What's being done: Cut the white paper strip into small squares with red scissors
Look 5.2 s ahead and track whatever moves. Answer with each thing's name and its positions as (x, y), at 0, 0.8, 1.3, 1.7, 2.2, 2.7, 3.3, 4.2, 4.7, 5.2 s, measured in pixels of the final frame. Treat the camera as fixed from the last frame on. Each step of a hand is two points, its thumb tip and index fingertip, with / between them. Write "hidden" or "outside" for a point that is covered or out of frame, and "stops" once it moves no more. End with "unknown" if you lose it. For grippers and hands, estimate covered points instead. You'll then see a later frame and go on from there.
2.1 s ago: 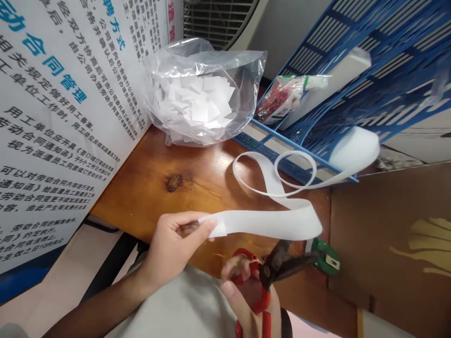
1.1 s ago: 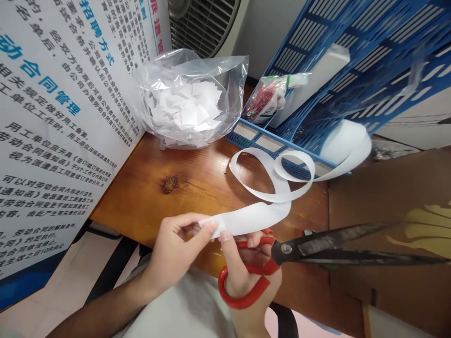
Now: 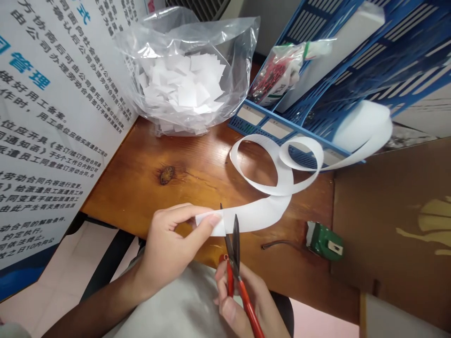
red-handled scissors: hidden (229, 258) (230, 258) (230, 255) (229, 253) (229, 251) (228, 251) (236, 234) (249, 237) (250, 233)
long white paper strip: (286, 180) (287, 178) (287, 179) (288, 178) (288, 177) (288, 177) (289, 178) (292, 171) stops
small white paper square: (214, 223) (214, 219) (214, 219) (214, 218) (214, 218) (213, 216) (213, 215) (198, 193) (203, 168) (203, 154)
small white paper square: hidden hidden hidden hidden hidden hidden hidden (199, 194) (205, 172) (206, 159)
left hand: (216, 214)/(219, 223) (213, 214)/(218, 217) (213, 213)/(218, 218) (214, 213)/(219, 216) (214, 211)/(219, 216) (214, 210)/(218, 215) (215, 208)/(219, 213) (203, 188)/(205, 191) (206, 162)/(207, 164) (202, 148)/(203, 149)

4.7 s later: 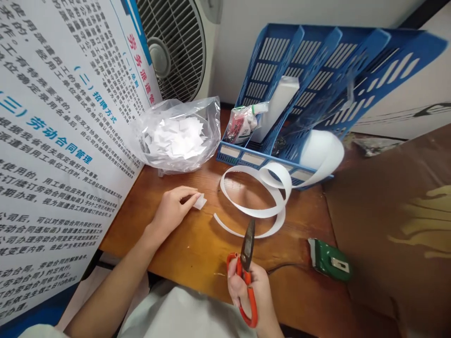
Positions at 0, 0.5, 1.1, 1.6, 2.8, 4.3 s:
red-handled scissors: (246, 260) (248, 257) (249, 256) (267, 259) (283, 259) (284, 260)
small white paper square: (199, 199) (197, 188) (195, 183) (221, 238) (231, 242) (228, 247)
small white paper square: (200, 203) (200, 192) (195, 210) stops
left hand: (200, 194)/(202, 195) (196, 184)/(198, 184) (193, 180)/(194, 182) (225, 233)/(226, 238) (235, 241)/(231, 231) (232, 241)/(236, 253)
right hand: (227, 272)/(229, 280) (230, 271)/(230, 276) (234, 268)/(230, 272) (240, 258)/(240, 271) (241, 242)/(253, 263) (235, 245)/(252, 265)

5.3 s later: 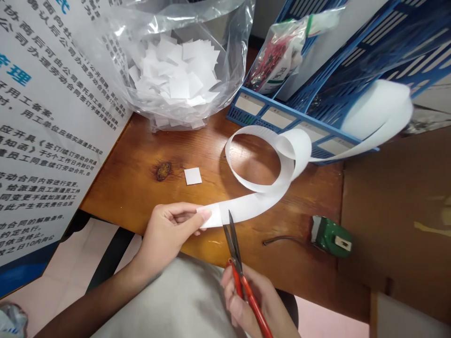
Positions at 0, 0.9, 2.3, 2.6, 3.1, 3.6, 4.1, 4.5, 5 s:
red-handled scissors: (237, 263) (229, 255) (229, 254) (227, 254) (227, 252) (244, 235) (254, 237) (253, 238) (310, 244)
long white paper strip: (288, 172) (287, 173) (288, 172) (289, 171) (291, 171) (301, 159) (301, 159) (301, 159) (306, 161)
small white paper square: (211, 216) (211, 217) (210, 217) (210, 217) (208, 214) (190, 169) (193, 169) (212, 182) (238, 246)
left hand: (213, 211)/(214, 215) (213, 212)/(214, 213) (213, 213)/(214, 216) (214, 212)/(214, 217) (212, 210)/(211, 217) (189, 164)/(190, 166) (191, 165)/(191, 166) (213, 172)/(210, 175) (232, 245)/(240, 251)
right hand: (228, 297)/(223, 291) (219, 281)/(215, 275) (217, 274)/(218, 283) (215, 271)/(217, 282) (211, 263)/(220, 282) (226, 244)/(229, 257) (240, 252)/(233, 257) (239, 252)/(231, 254) (272, 235)/(265, 244)

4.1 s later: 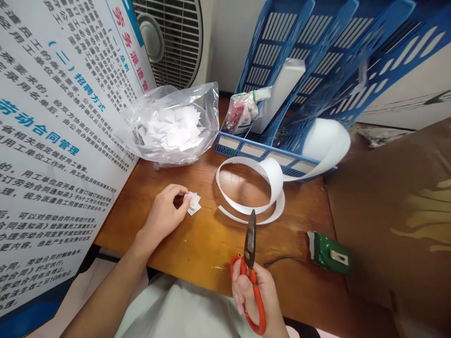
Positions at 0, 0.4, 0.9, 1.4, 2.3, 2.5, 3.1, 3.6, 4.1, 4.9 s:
red-handled scissors: (249, 257) (251, 260) (293, 257) (308, 281) (283, 262) (281, 260) (287, 263) (287, 261) (284, 259) (275, 255)
long white paper strip: (276, 182) (276, 182) (273, 186) (269, 194) (269, 194) (270, 195) (272, 194) (271, 193) stops
small white paper square: (192, 198) (206, 208) (230, 262) (226, 260) (223, 241) (223, 242) (225, 246) (225, 245) (224, 245) (222, 243)
left hand: (189, 195)/(190, 196) (206, 200)/(204, 203) (226, 263)/(232, 267) (226, 253)/(221, 257) (228, 242)/(225, 237) (228, 244)/(229, 239) (228, 244)/(233, 236) (227, 242)/(234, 238) (226, 239)/(232, 239) (225, 237)/(231, 243)
right hand: (237, 271)/(235, 282) (238, 273)/(235, 280) (259, 252)/(260, 263) (248, 250)/(263, 272) (229, 248)/(249, 265) (230, 248)/(247, 265) (233, 246)/(251, 264) (232, 243)/(251, 261) (232, 242)/(249, 260) (230, 243)/(247, 258)

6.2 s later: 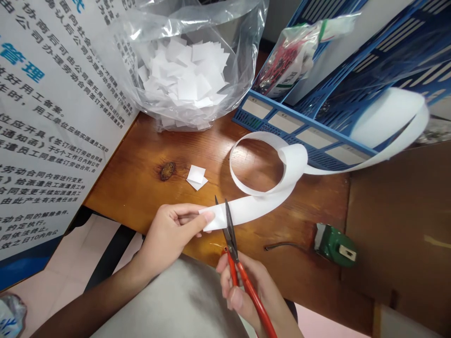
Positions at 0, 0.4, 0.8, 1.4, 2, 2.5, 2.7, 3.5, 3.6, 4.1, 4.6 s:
red-handled scissors: (233, 253) (233, 253) (233, 253) (232, 254) (231, 254) (230, 254) (230, 255) (230, 256) (229, 256) (247, 238) (256, 239)
long white paper strip: (295, 167) (294, 167) (295, 167) (295, 167) (294, 167) (293, 166) (294, 166) (297, 166) (298, 166) (304, 162) (304, 162)
small white paper square: (212, 219) (212, 218) (212, 219) (213, 219) (212, 220) (211, 220) (210, 220) (210, 219) (209, 219) (200, 174) (198, 159)
small white paper square: hidden hidden hidden hidden hidden hidden hidden hidden (211, 219) (203, 177) (200, 169)
left hand: (216, 213)/(219, 211) (216, 213)/(221, 210) (216, 213)/(220, 210) (216, 215)/(221, 215) (216, 216)/(220, 215) (215, 216)/(218, 223) (214, 216)/(215, 227) (214, 214)/(214, 226) (214, 213)/(214, 224) (200, 171)/(198, 173) (198, 156)/(199, 159)
right hand: (228, 291)/(220, 270) (228, 288)/(220, 273) (229, 290)/(219, 272) (222, 266)/(220, 282) (221, 269)/(218, 285) (220, 269)/(220, 288) (218, 271)/(219, 288) (215, 270)/(222, 290) (215, 267)/(223, 290) (232, 254)/(232, 262) (245, 254)/(234, 257)

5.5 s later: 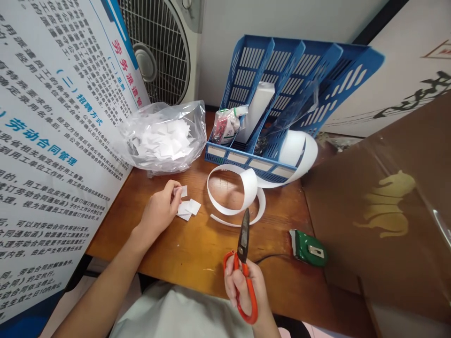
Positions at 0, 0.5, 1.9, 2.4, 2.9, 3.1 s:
red-handled scissors: (242, 253) (258, 248) (270, 242) (275, 248) (266, 245) (263, 242)
long white paper strip: (250, 186) (246, 197) (264, 196) stops
small white paper square: (181, 192) (222, 236) (217, 235) (219, 240) (213, 237) (213, 238)
left hand: (182, 191)/(182, 192) (220, 236)/(220, 238) (222, 235)/(217, 227) (223, 238)/(224, 240) (216, 232)/(221, 240) (215, 231)/(221, 239)
right hand: (231, 269)/(226, 277) (240, 251)/(235, 260) (227, 237)/(242, 251) (227, 238)/(245, 253) (222, 237)/(239, 252) (221, 236)/(238, 250)

